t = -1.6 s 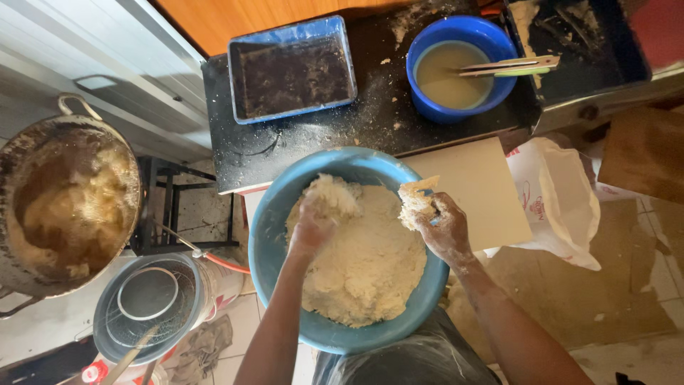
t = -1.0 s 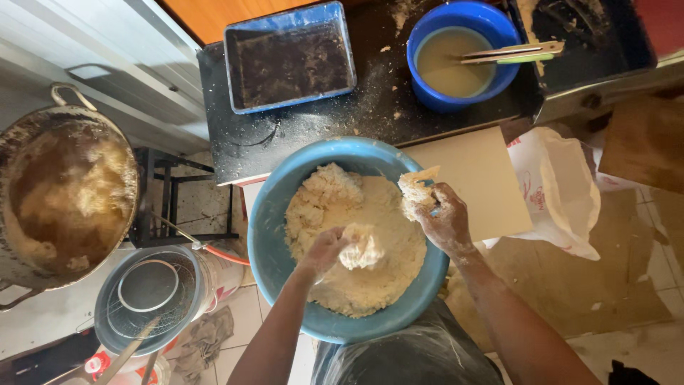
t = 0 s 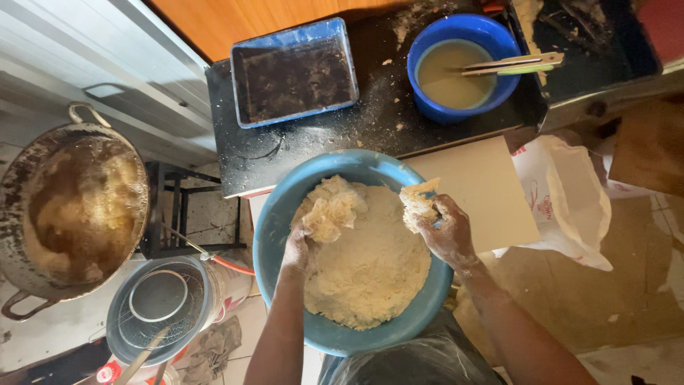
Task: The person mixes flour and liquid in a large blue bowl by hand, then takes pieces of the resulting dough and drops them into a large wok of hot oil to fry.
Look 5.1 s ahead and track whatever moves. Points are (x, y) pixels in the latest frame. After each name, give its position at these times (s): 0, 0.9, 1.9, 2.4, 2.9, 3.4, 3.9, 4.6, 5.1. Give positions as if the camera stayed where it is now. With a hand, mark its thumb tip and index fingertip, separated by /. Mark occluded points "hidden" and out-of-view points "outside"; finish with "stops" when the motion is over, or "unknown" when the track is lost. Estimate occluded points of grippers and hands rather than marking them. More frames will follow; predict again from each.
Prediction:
left hand: (309, 224)/(315, 215) (341, 312)/(337, 280) (350, 233)/(331, 212) (351, 238)/(328, 239) (348, 275)/(338, 260) (326, 229)/(309, 207) (332, 228)/(336, 227) (378, 282)/(364, 267) (313, 250)/(317, 244)

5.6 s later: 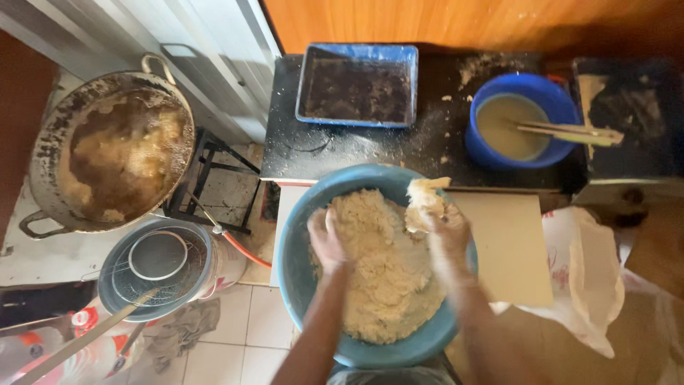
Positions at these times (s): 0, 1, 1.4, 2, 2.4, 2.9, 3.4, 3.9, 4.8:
flour-coated dough piece: (424, 202) (405, 220) (354, 207) (121, 175) hidden hidden hidden hidden hidden
crumbly flour dough mixture: (381, 267) (345, 249) (345, 249) (345, 249) (345, 249) (369, 247) (363, 229) (356, 243) (361, 222)
left hand: (337, 216)/(325, 210) (389, 223)/(396, 219) (328, 210)/(324, 202) (303, 231)/(297, 220) (313, 213)/(310, 199) (353, 239)/(339, 243) (311, 209)/(329, 211) (321, 212)/(318, 218) (333, 202)/(329, 200)
right hand: (414, 212)/(420, 211) (402, 226)/(422, 216) (358, 215)/(381, 199) (131, 166)/(117, 150) (236, 199)/(238, 178) (395, 264)/(367, 271) (387, 221)/(368, 221) (388, 207)/(370, 212) (379, 194)/(370, 203)

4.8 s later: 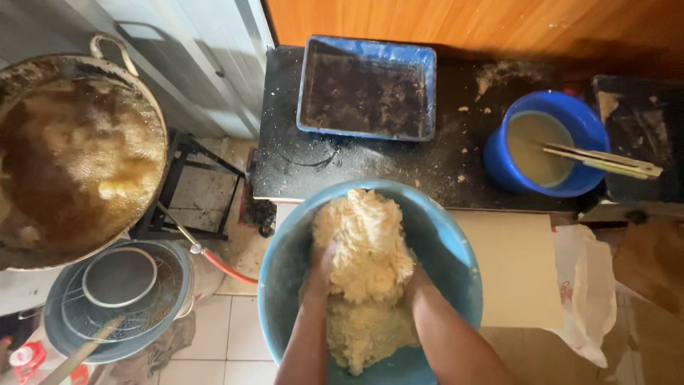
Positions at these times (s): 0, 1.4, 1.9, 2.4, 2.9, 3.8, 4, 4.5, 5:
large flour-coated dough piece: hidden (398, 368) (401, 341) (368, 309) (353, 305) (351, 276) (354, 275) (378, 291) (377, 296)
crumbly flour dough mixture: (366, 267) (372, 340) stops
left hand: (334, 245)/(327, 240) outside/(375, 352) (401, 370)/(384, 327) (359, 336)/(347, 307) (357, 326)/(343, 275) (343, 275)/(342, 260) (346, 286)/(344, 261) (349, 306)/(359, 296) (368, 310)/(369, 299)
right hand: (387, 238)/(374, 246) (425, 364)/(415, 333) (411, 339)/(405, 322) (395, 302)/(383, 284) (375, 313)/(360, 267) (376, 317)/(360, 286) (371, 312)/(373, 264) (389, 281)/(410, 271) (390, 296)/(405, 292)

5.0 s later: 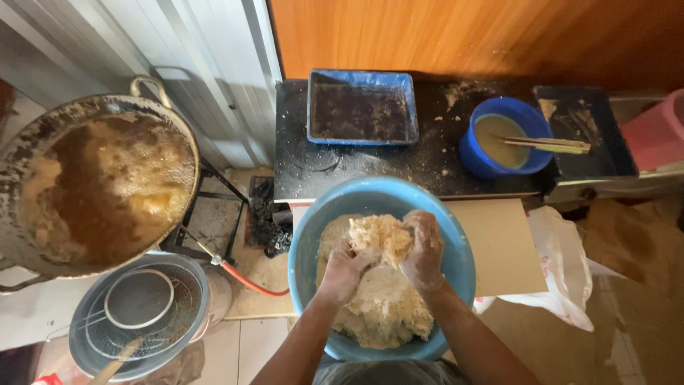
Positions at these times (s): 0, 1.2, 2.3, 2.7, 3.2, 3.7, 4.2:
large flour-coated dough piece: (381, 237) (335, 211) (370, 212) (392, 214) (376, 234) (379, 226) (391, 249)
small dough scrap: hidden hidden hidden (502, 145) (498, 139) (504, 133) (399, 223)
crumbly flour dough mixture: (379, 299) (373, 280) (377, 285) stops
left hand: (374, 251)/(374, 247) (339, 214)/(339, 207) (374, 219)/(367, 219) (371, 212)/(377, 205) (382, 241)/(371, 239) (371, 233)/(368, 218) (383, 249)/(386, 228)
right hand: (391, 235)/(403, 225) (332, 241)/(333, 239) (399, 212)/(401, 208) (501, 145)/(505, 145) (497, 138)/(500, 139) (503, 133)/(507, 132) (405, 228)/(401, 223)

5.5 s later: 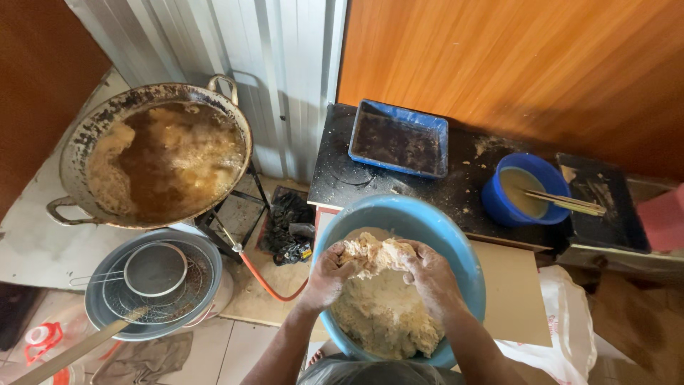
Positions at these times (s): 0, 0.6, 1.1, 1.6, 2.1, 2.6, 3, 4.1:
large flour-coated dough piece: (373, 255) (363, 251) (358, 253) (354, 257) (344, 254) (357, 266) (367, 273) (189, 197)
left hand: (354, 265)/(363, 251) (358, 269)/(362, 254) (351, 269)/(356, 246) (352, 266)/(351, 244) (351, 264)/(344, 241) (353, 274)/(351, 252) (374, 293)/(363, 269) (191, 204)/(179, 184)
right hand: (403, 253)/(393, 246) (378, 261)/(379, 239) (374, 270)/(369, 253) (370, 274)/(366, 245) (366, 278)/(360, 256) (368, 289)/(378, 250) (375, 283)/(373, 268) (245, 210)/(241, 188)

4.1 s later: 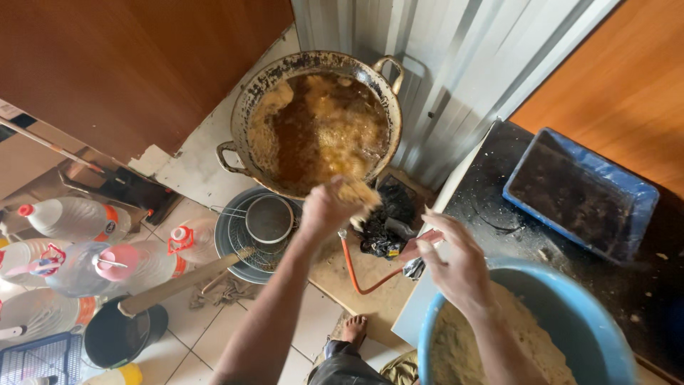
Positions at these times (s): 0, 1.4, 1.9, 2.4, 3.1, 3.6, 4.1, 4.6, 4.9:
large flour-coated dough piece: (358, 196) (315, 145) stops
flour-coated dough piece: hidden hidden hidden hidden hidden (520, 360) (545, 359) (475, 313) (555, 344)
crumbly flour dough mixture: (502, 337) (502, 337) (502, 337) (502, 337) (508, 380) (525, 380) (525, 380) (525, 380) (532, 381)
left hand: (359, 205)/(352, 179) (357, 233)/(349, 231) (357, 229)/(352, 230) (357, 225)/(345, 217) (495, 321)/(458, 309) outside/(503, 363) (539, 367)/(515, 332) (481, 316)/(476, 311) (507, 318)/(482, 285)

